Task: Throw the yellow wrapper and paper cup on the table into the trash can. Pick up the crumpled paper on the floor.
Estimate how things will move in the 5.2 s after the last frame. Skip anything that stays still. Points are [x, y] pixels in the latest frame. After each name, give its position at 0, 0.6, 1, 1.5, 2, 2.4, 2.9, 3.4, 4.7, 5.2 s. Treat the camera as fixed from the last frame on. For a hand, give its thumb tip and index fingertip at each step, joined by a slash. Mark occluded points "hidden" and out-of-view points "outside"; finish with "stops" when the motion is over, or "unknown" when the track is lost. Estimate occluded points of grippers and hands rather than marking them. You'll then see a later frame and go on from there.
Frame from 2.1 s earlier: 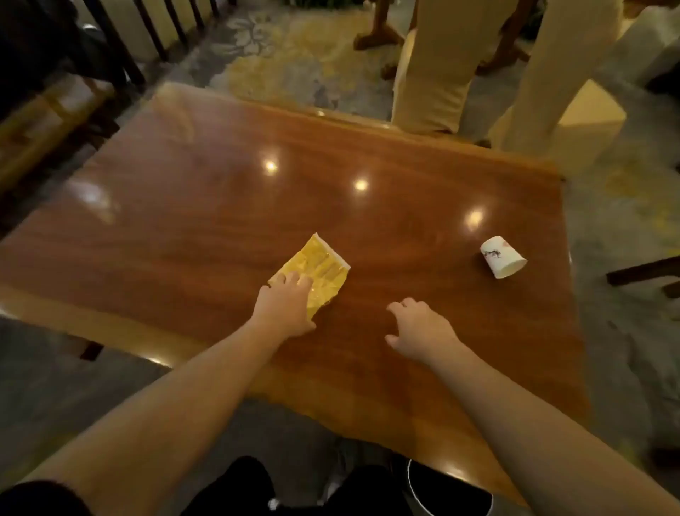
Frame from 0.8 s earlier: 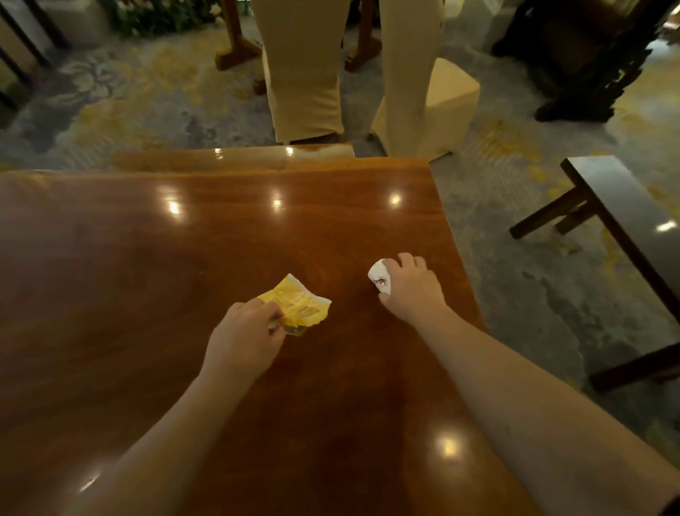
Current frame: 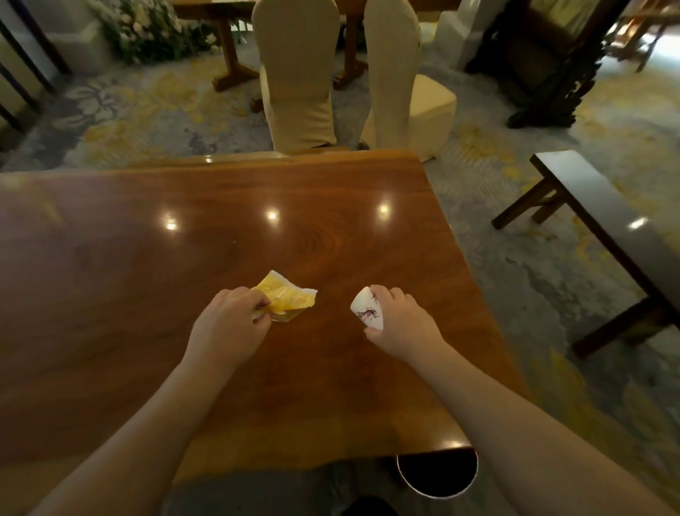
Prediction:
yellow wrapper: [284, 296] [282, 466] [399, 494] [457, 486] [434, 450] [419, 448] [419, 448] [419, 448] hidden hidden
white printed paper cup: [369, 307] outside outside outside [493, 494] [464, 480] [464, 480] hidden hidden hidden
left hand: [265, 313]/[268, 304] outside outside outside [445, 468]/[441, 464] [434, 472]/[427, 459] [479, 513]/[466, 496] outside outside [668, 515]/[638, 498]
right hand: [365, 330]/[374, 288] outside outside outside [486, 506]/[496, 486] [468, 487]/[480, 463] outside outside outside outside

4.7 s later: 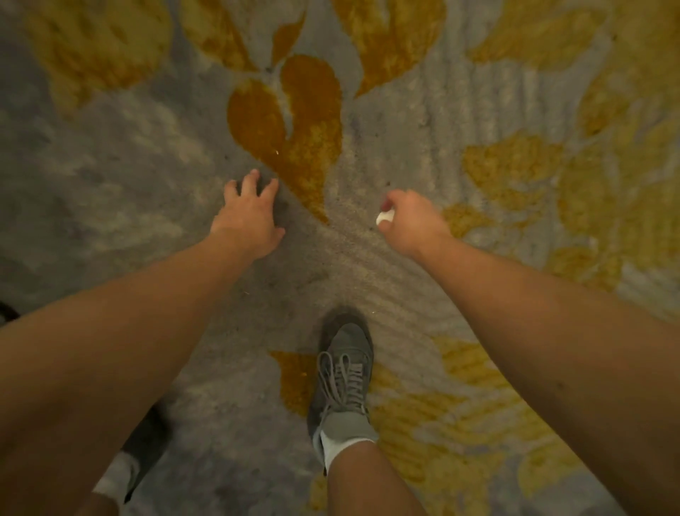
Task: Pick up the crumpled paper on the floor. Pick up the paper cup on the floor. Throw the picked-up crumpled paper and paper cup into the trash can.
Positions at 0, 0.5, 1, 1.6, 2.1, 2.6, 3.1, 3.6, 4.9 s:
crumpled white paper: [385, 217] outside hidden hidden hidden hidden hidden hidden hidden
left hand: [281, 229]/[269, 182] outside unknown

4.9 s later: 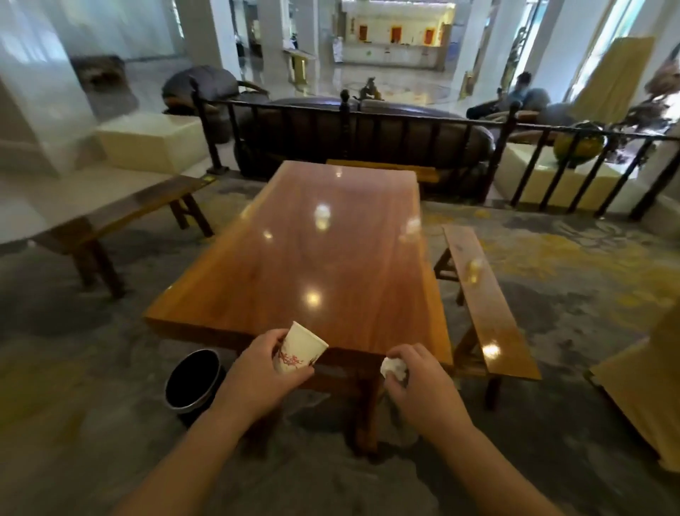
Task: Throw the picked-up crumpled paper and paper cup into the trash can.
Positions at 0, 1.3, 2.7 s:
crumpled white paper: [394, 368] [67, 313] [180, 374]
white printed paper cup: [300, 349] [11, 309] [183, 358]
left hand: [314, 372]/[291, 330] [12, 320]/[6, 305] [174, 364]/[182, 353]
right hand: [382, 375]/[383, 354] [61, 314]/[65, 307] [177, 371]/[186, 370]

